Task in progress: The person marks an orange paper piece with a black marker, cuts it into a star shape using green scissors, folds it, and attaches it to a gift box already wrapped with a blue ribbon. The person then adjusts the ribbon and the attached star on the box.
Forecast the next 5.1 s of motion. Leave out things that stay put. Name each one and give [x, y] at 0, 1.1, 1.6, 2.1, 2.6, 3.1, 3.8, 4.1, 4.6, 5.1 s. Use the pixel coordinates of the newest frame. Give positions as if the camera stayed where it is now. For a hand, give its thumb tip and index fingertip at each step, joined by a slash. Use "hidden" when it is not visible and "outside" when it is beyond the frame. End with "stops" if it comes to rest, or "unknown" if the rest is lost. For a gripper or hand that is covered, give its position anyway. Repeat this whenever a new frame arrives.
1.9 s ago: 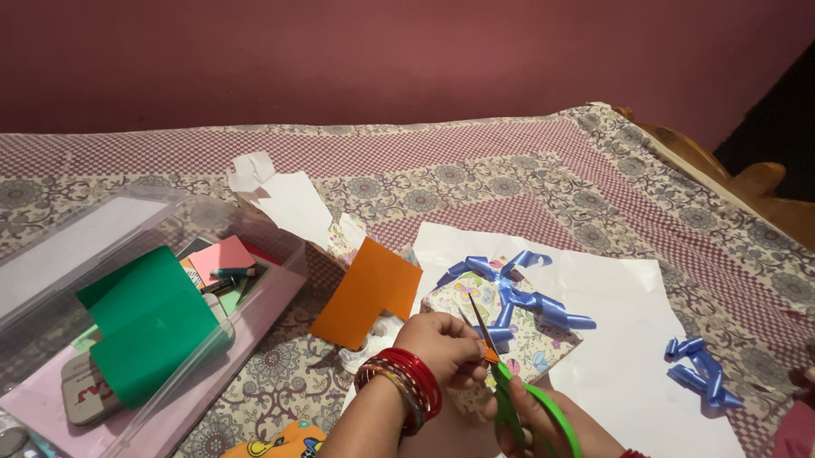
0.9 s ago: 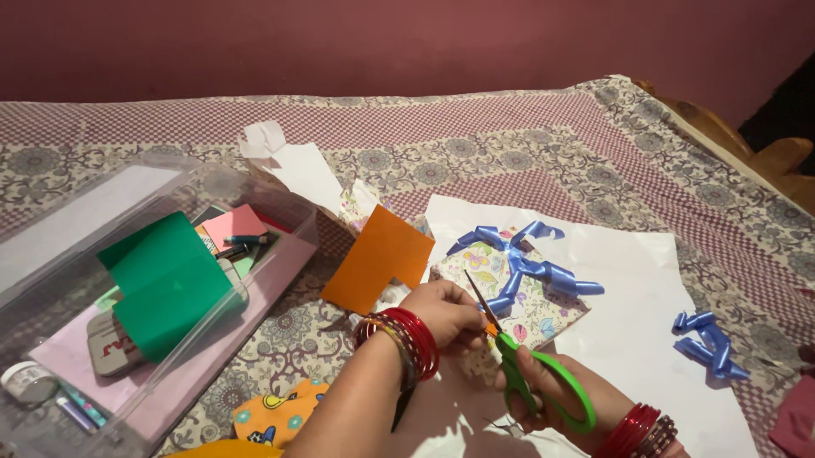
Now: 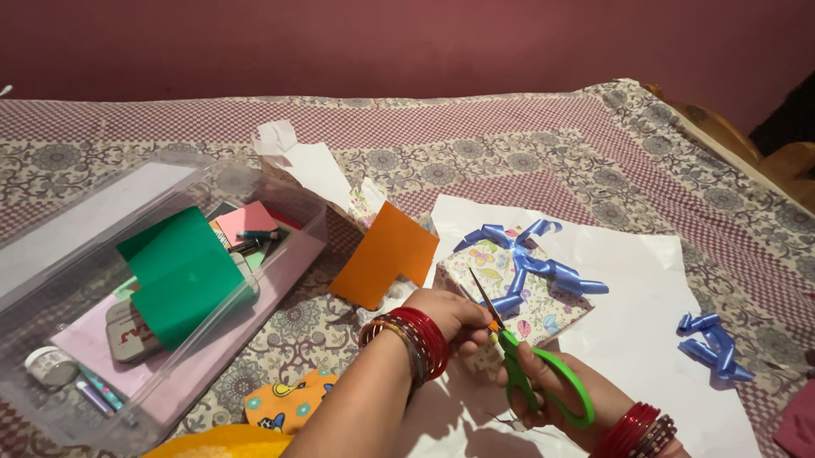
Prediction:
small orange paper piece: [493, 326] [491, 321] [491, 320] [493, 314] [493, 317] [489, 324] [484, 327] [479, 326] [475, 330] [475, 331]
left hand: [486, 314]/[487, 321] [486, 308]/[485, 314] [487, 306]/[484, 314] [487, 300]/[489, 305] [490, 303]/[484, 306] [487, 312]/[481, 308] [479, 317]/[477, 317] [476, 316]/[471, 314] [471, 321]/[470, 323] [469, 322]/[453, 303]

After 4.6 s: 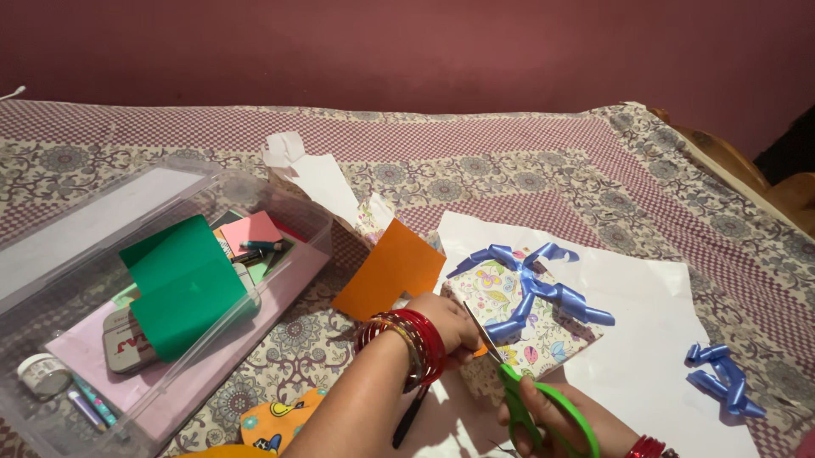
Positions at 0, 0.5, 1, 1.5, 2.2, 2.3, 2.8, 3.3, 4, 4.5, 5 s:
small orange paper piece: [480, 350] [480, 350] [480, 350] [481, 350] [484, 351] [484, 351] [483, 352] [492, 353] [497, 345] [493, 353] [492, 351]
left hand: [477, 340]/[476, 343] [474, 341]/[459, 320] [475, 340]/[459, 319] [475, 340]/[458, 317] [478, 342]/[461, 319] [478, 342]/[462, 320] [480, 341]/[464, 320] [487, 344]/[485, 322] [488, 336]/[478, 329] [484, 344]/[478, 337] [479, 346]/[472, 341]
right hand: [524, 375]/[509, 426] [523, 377]/[508, 424] [523, 376]/[508, 423] [523, 374]/[510, 424] [522, 370]/[510, 425] [522, 371]/[510, 425] [522, 374]/[507, 424] [528, 361]/[499, 411] [529, 362]/[495, 403] [532, 373]/[500, 422] [533, 368]/[504, 421]

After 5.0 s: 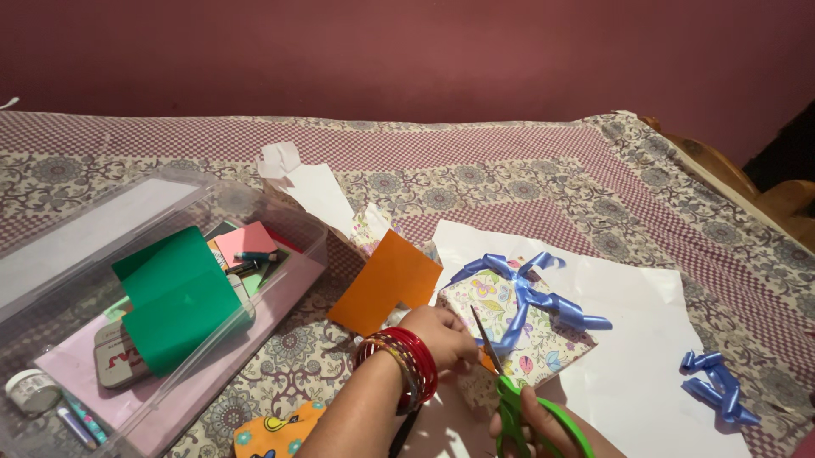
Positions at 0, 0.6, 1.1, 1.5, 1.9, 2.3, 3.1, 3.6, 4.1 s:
left hand: [475, 355]/[468, 351] [484, 355]/[478, 348] [486, 352]/[481, 346] [484, 354]/[478, 346] [483, 351]/[471, 333] [481, 350]/[471, 335] [486, 343]/[479, 331] [477, 351]/[456, 321] [476, 340]/[472, 334]

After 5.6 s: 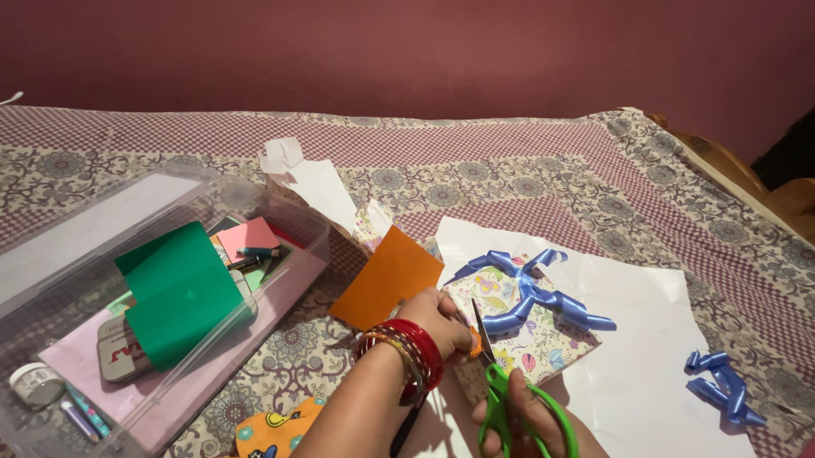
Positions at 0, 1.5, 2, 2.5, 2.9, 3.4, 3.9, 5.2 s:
green-handled scissors: [495, 379] [496, 378] [495, 378] [508, 369] [485, 447] outside stops
small orange paper piece: [475, 343] [477, 345] [475, 343] [472, 346] [443, 328] [507, 374] [518, 387] [519, 373]
left hand: [473, 340]/[453, 315] [473, 341]/[454, 315] [471, 341]/[453, 319] [469, 342]/[450, 318] [441, 324]/[452, 309] [494, 385]/[495, 362] [518, 405]/[508, 383] [518, 388]/[514, 372]
right hand: [516, 367]/[485, 417] [510, 379]/[488, 425] [504, 375]/[487, 423] [503, 377]/[501, 422] [506, 449]/[512, 444] [502, 410]/[498, 389] [532, 400]/[525, 373] [528, 401]/[520, 390]

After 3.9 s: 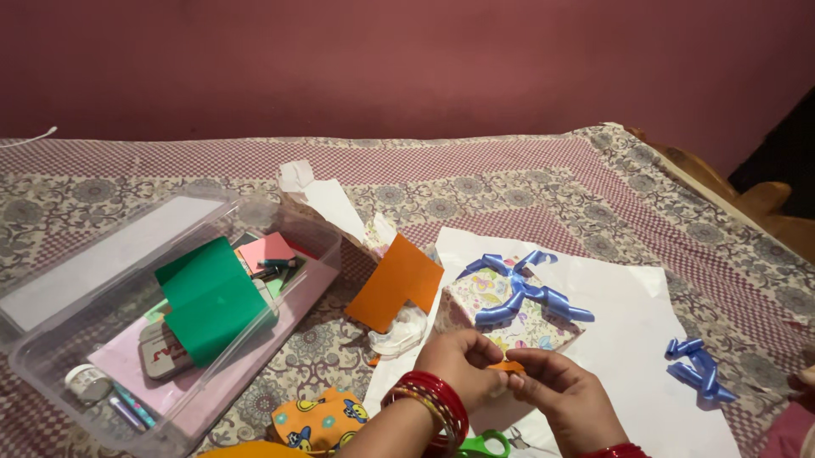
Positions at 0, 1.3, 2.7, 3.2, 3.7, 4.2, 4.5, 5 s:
small orange paper piece: [506, 366] [506, 355] [501, 355] [495, 362] [484, 393] [500, 388] [510, 375] [504, 362]
left hand: [505, 379]/[496, 362] [503, 363]/[501, 354] [417, 284]/[420, 298] [459, 337]/[457, 339] [360, 354]/[358, 354] [407, 341]/[402, 337] [494, 358]/[492, 348] [507, 366]/[503, 352]
right hand: [518, 378]/[513, 356] [516, 379]/[509, 371] [517, 350]/[510, 341] [507, 358]/[503, 353] [496, 385]/[493, 378] [509, 368]/[502, 369] [514, 365]/[515, 358] [516, 361]/[508, 362]

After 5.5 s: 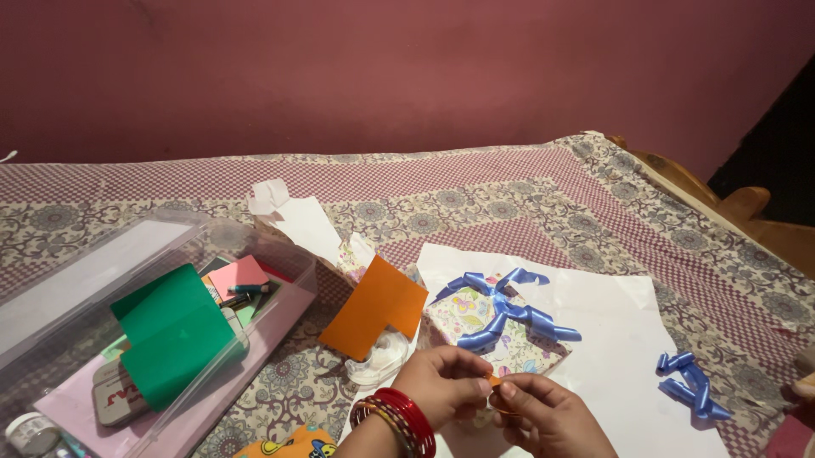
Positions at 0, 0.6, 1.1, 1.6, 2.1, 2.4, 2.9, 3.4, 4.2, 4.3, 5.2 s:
small orange paper piece: [495, 387] [498, 392] [498, 396] [495, 389] [497, 405] [496, 399] [494, 388] [499, 383] [499, 384] [499, 385] [495, 392]
left hand: [486, 386]/[486, 373] [482, 384]/[489, 372] [485, 395]/[487, 372] [488, 395]/[484, 387] [492, 423]/[485, 403] [490, 412]/[482, 391] [494, 403]/[487, 397] [498, 399]/[488, 390] [492, 397]/[493, 387] [492, 398]/[493, 389] [484, 389]/[481, 385]
right hand: [509, 383]/[499, 387] [505, 389]/[500, 382] [506, 389]/[501, 385] [506, 390]/[504, 388] [507, 390]/[500, 379] [508, 404]/[502, 379] [509, 393]/[499, 383] [508, 395]/[502, 384] [513, 392]/[507, 387] [513, 392]/[508, 388] [509, 385]/[504, 392]

